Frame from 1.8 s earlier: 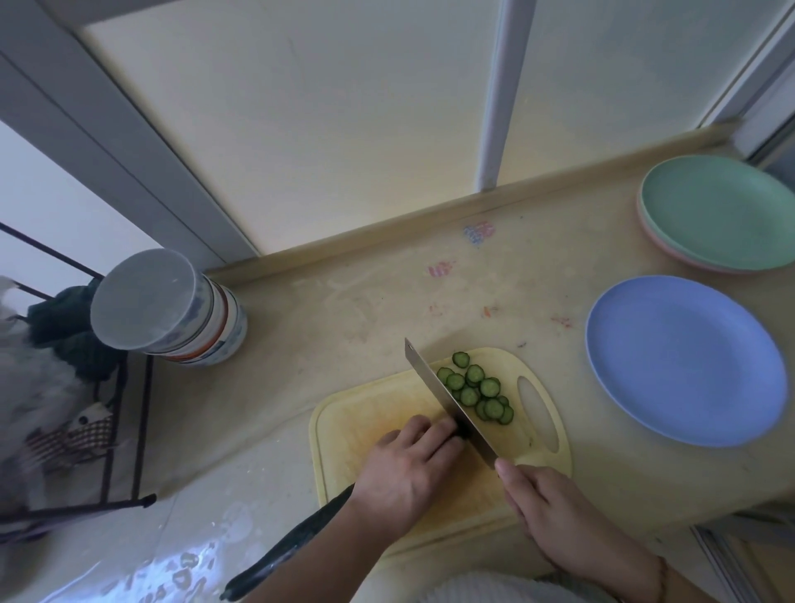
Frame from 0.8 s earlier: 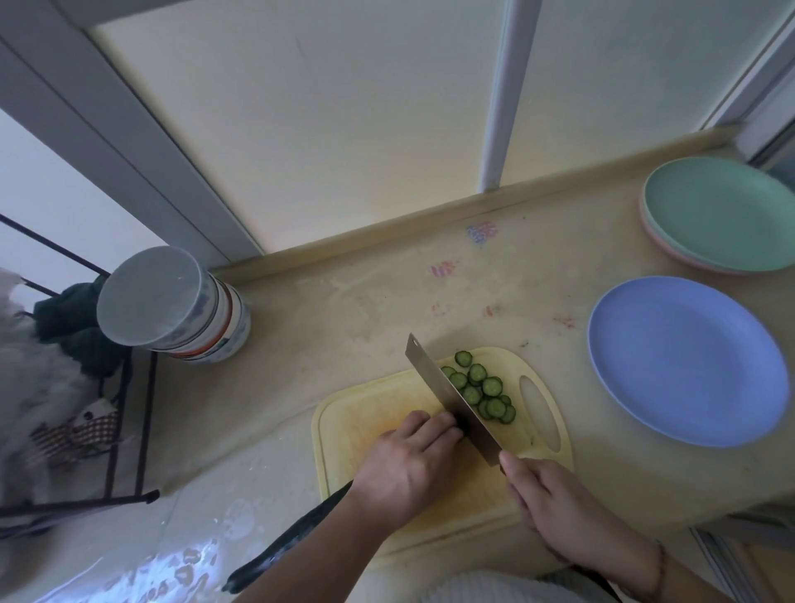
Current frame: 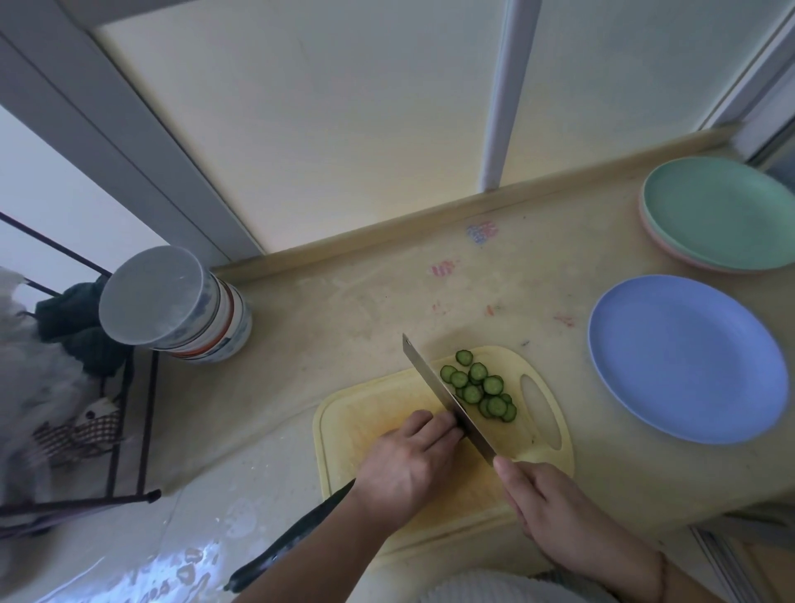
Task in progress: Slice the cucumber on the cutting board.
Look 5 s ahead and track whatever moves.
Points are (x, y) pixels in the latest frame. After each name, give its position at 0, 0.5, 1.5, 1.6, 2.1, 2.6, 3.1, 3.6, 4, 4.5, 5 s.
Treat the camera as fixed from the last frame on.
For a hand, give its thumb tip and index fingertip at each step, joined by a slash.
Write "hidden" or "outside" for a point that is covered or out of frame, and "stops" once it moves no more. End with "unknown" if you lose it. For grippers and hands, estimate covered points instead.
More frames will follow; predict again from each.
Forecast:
steel cleaver with wooden handle: (456, 408) (458, 406) (453, 400) (455, 399) (449, 404) (451, 400) (453, 406) (467, 437) (463, 432) stops
long dark green cucumber: (343, 496) (343, 496) (342, 498) (342, 497) (342, 498) (344, 499) (366, 494) (392, 487) (392, 487) (338, 507) (333, 511)
left hand: (454, 444)/(460, 428) (453, 445)/(459, 429) (453, 445)/(457, 432) (452, 445)/(456, 431) (452, 442)/(457, 431) (455, 453)/(452, 445) (474, 433)/(440, 436) (489, 410)/(455, 401) (438, 350)/(424, 367) (425, 469)/(444, 433) (422, 478)/(443, 436)
right hand: (495, 454)/(528, 505) (501, 462)/(531, 508) (493, 444)/(523, 496) (496, 447)/(527, 496) (492, 456)/(523, 502) (491, 452)/(524, 494) (493, 470)/(518, 473) (486, 481)/(509, 466) (496, 482)/(527, 500) (515, 468)/(549, 517) (510, 469)/(543, 518)

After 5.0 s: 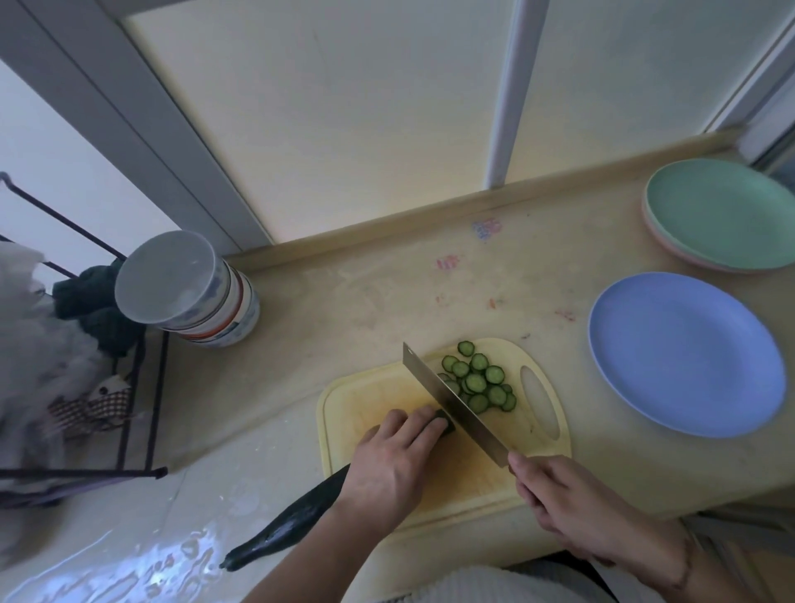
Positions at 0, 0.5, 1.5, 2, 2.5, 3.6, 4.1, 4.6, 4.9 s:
steel cleaver with wooden handle: (462, 413) (458, 412) (447, 395) (453, 407) (450, 410) (446, 404) (447, 396) (443, 401) (438, 393)
left hand: (421, 464)/(443, 422) (423, 447)/(443, 417) (428, 456)/(445, 422) (426, 459)/(446, 420) (429, 468)/(447, 420) (430, 442)/(444, 421) (432, 442)/(443, 419) stops
right hand: (507, 451)/(539, 499) (506, 465)/(541, 511) (490, 448)/(525, 495) (498, 457)/(536, 505) (492, 461)/(525, 512) (494, 455)/(527, 501) (488, 437)/(522, 483) (490, 449)/(523, 494) (478, 431)/(507, 476)

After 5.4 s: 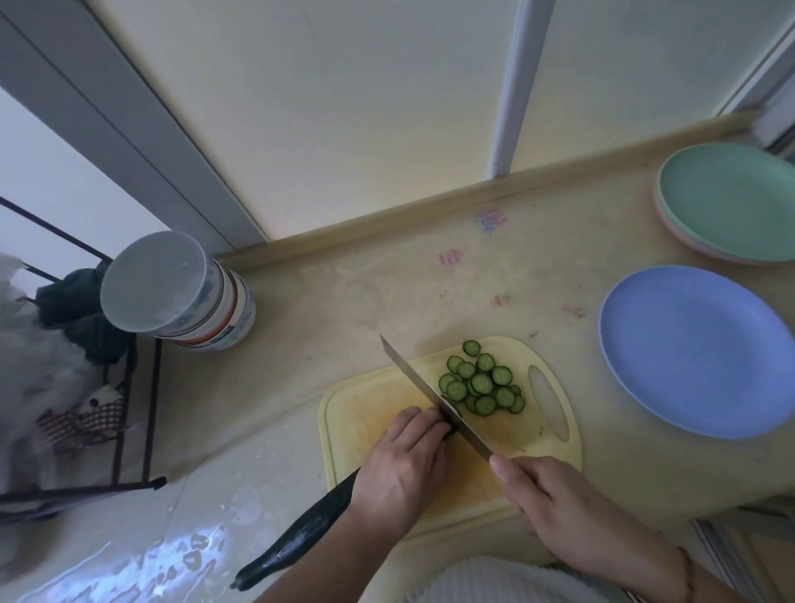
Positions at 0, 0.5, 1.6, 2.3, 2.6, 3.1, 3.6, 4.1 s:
steel cleaver with wooden handle: (445, 407) (440, 403) (439, 404) (469, 411) (480, 409) (466, 407) (484, 433) (486, 430)
long dark green cucumber: (340, 497) (341, 497) (339, 499) (340, 500) (340, 501) (379, 483) stops
left hand: (439, 438)/(447, 423) (441, 441)/(449, 423) (440, 437)/(447, 423) (442, 440)/(447, 435) (448, 460)/(450, 451) (489, 436)/(448, 436) (492, 415)/(460, 401) (470, 389)/(454, 379)
right hand: (495, 460)/(533, 500) (483, 451)/(516, 495) (484, 450)/(514, 495) (520, 466)/(564, 509) (533, 472)/(574, 503) (517, 473)/(543, 464) (529, 486)/(541, 457) (545, 500)/(542, 457)

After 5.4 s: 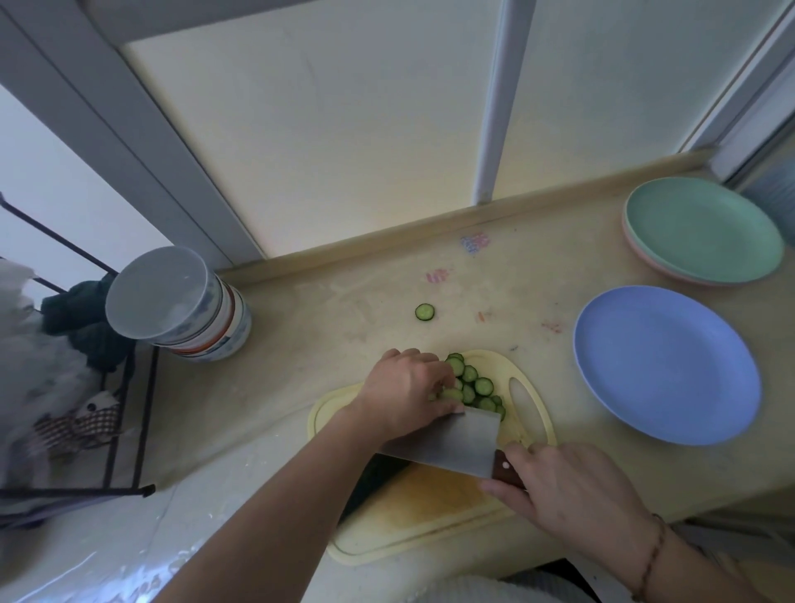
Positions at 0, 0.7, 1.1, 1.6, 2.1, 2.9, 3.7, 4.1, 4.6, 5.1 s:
steel cleaver with wooden handle: (452, 443) (456, 438) (464, 430) (468, 431) (461, 443) (451, 441) (449, 438) (442, 435) (442, 426) (442, 434)
long dark green cucumber: (363, 489) (319, 515) (328, 505) (342, 505) (329, 515) stops
left hand: (464, 399)/(450, 378) (412, 481)/(413, 438) (417, 484)/(426, 446) (441, 475)/(449, 446) (432, 471)/(440, 447) (426, 471)/(439, 449) (429, 469)/(444, 451) (431, 465)/(442, 450) stops
right hand: (481, 477)/(527, 484) (511, 475)/(540, 520) (516, 460)/(544, 506) (512, 479)/(540, 531) (508, 491)/(543, 542) (496, 487)/(532, 536) (498, 490)/(533, 535) (485, 481)/(518, 527) (487, 473)/(516, 523) (489, 485)/(520, 530)

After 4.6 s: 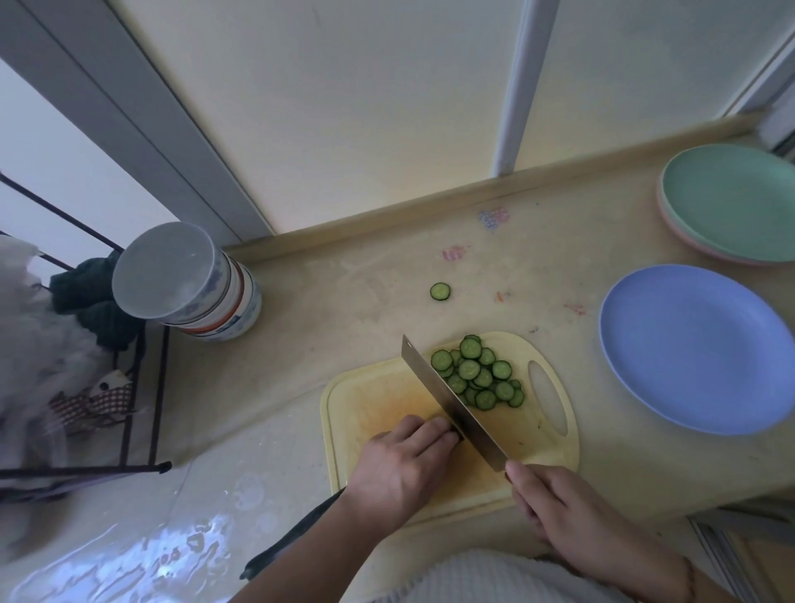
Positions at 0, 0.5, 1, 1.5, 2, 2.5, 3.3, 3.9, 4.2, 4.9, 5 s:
steel cleaver with wooden handle: (460, 412) (459, 420) (454, 414) (458, 422) (448, 412) (454, 418) (439, 409) (448, 400) (449, 420) (435, 413) (438, 409)
right hand: (506, 462)/(536, 512) (510, 475)/(540, 520) (500, 462)/(527, 508) (508, 478)/(540, 523) (490, 460)/(519, 506) (506, 471)/(537, 521) (478, 455)/(509, 501) (488, 441)/(518, 489) (498, 476)/(525, 525) (478, 461)/(514, 504) (482, 454)/(509, 499)

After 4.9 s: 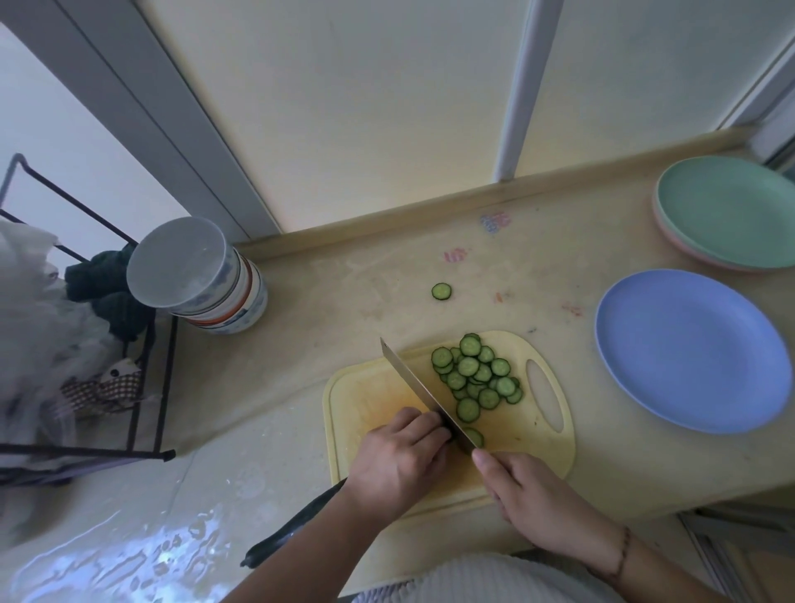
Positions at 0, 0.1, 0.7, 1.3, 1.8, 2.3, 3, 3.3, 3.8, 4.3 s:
right hand: (476, 450)/(510, 495) (480, 443)/(505, 489) (491, 453)/(517, 502) (466, 444)/(493, 489) (480, 443)/(508, 490) (479, 451)/(503, 498) (479, 446)/(506, 494) (481, 455)/(509, 503) (473, 437)/(498, 482) (478, 457)/(504, 501)

